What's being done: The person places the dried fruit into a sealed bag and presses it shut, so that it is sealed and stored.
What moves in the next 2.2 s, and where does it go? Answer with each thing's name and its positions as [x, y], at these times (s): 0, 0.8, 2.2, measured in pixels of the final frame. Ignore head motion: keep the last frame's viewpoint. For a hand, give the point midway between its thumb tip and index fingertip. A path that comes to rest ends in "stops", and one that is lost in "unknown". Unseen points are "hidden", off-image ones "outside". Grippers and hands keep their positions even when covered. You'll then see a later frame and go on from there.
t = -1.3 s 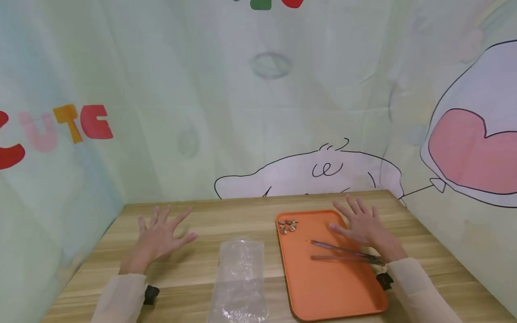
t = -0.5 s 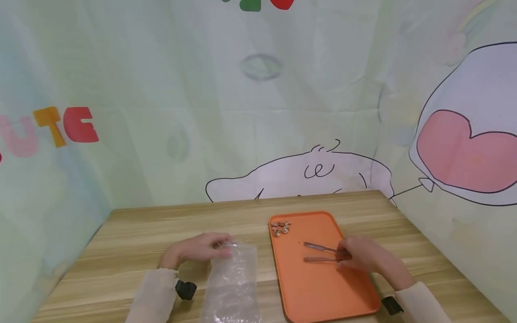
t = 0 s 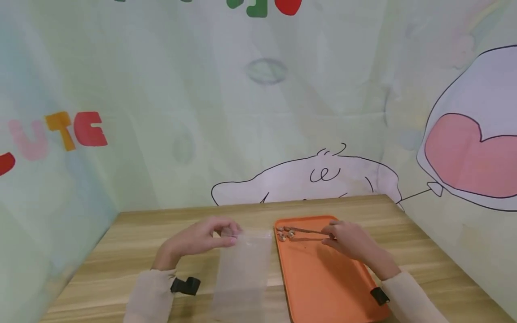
clear zip bag: [242, 274] [237, 256] [236, 244]
metal tongs: [317, 235] [304, 214] [302, 225]
dried fruit piece: hidden [272, 211] [220, 274]
left hand: [229, 238] [222, 230] [214, 228]
right hand: [313, 240] [298, 217] [298, 226]

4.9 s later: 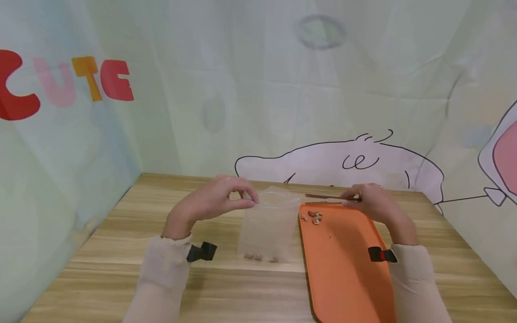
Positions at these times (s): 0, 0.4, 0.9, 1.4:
metal tongs: [337, 200] [336, 210] [333, 183] [330, 183]
dried fruit piece: [312, 214] [311, 213] [295, 180] hidden
right hand: [331, 202] [330, 211] [330, 188] [327, 189]

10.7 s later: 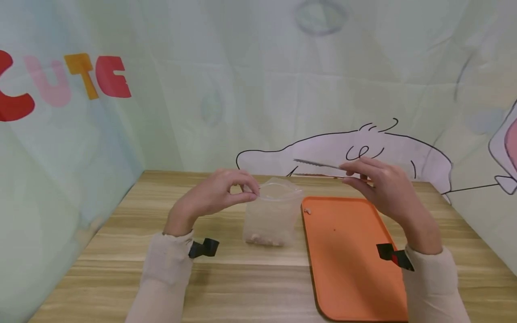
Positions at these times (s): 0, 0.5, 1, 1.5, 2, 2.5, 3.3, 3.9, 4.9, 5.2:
metal tongs: [333, 171] [338, 192] [333, 207] [340, 189] [332, 174] [330, 178] [358, 193] [366, 218] [375, 219] [375, 219]
dried fruit piece: [307, 211] [307, 211] [307, 211] [311, 189] [295, 170] hidden hidden hidden hidden hidden
right hand: [330, 177] [334, 195] [329, 208] [337, 192] [331, 178] [325, 183] [351, 196] [358, 220] [341, 191] [323, 189]

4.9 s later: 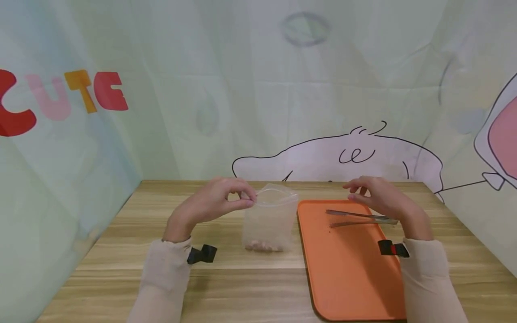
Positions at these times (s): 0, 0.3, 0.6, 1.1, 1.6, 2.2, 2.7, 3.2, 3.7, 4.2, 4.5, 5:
clear zip bag: [270, 219] [270, 219] [272, 221] [271, 224] [265, 236] [269, 233] [269, 231] [269, 228] [271, 224] [275, 229] [275, 224] [272, 232]
left hand: [245, 203] [247, 204] [248, 205] [259, 200] [259, 212] [259, 210] [261, 212] [262, 212] [257, 207] stops
right hand: [334, 193] [315, 191] [292, 205] [275, 211] [269, 214] [272, 214] [271, 214] [270, 216] [274, 208] [274, 207] [271, 207] [275, 210]

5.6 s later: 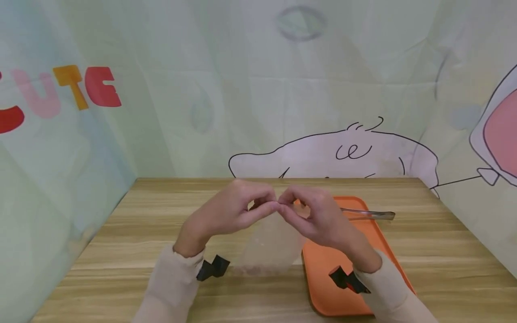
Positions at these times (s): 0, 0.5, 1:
clear zip bag: [270, 239] [271, 231] [272, 216]
left hand: [263, 211] [255, 205] [236, 196]
right hand: [267, 209] [278, 204] [300, 192]

